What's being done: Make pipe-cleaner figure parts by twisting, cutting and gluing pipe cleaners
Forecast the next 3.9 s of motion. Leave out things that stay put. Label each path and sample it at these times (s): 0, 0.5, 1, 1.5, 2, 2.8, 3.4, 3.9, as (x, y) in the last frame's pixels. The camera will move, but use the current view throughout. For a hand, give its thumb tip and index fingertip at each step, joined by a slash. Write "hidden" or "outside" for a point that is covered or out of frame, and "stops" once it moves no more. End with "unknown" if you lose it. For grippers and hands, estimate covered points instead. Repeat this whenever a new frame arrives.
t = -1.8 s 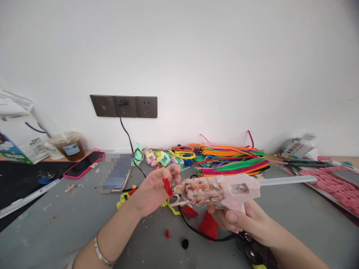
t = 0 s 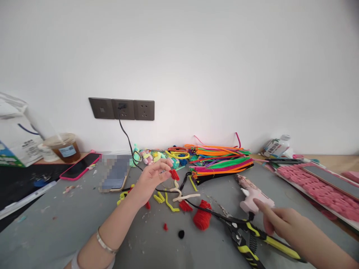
larger red pipe-cleaner piece: (174, 175) (159, 159) (158, 159) (175, 174) (182, 180) stops
small red pipe-cleaner piece: (148, 205) (149, 209) (150, 214) (186, 173) (191, 177) (190, 180) stops
left hand: (173, 172)/(170, 177) (158, 159)/(158, 159) (157, 157)/(158, 155) (173, 170)/(170, 175) (179, 176)/(176, 181) (182, 179)/(178, 183) stops
right hand: (245, 200)/(268, 232) (149, 212)/(149, 210) (158, 215)/(151, 213) (185, 172)/(185, 174) (187, 177)/(190, 181) (187, 182)/(189, 183) stops

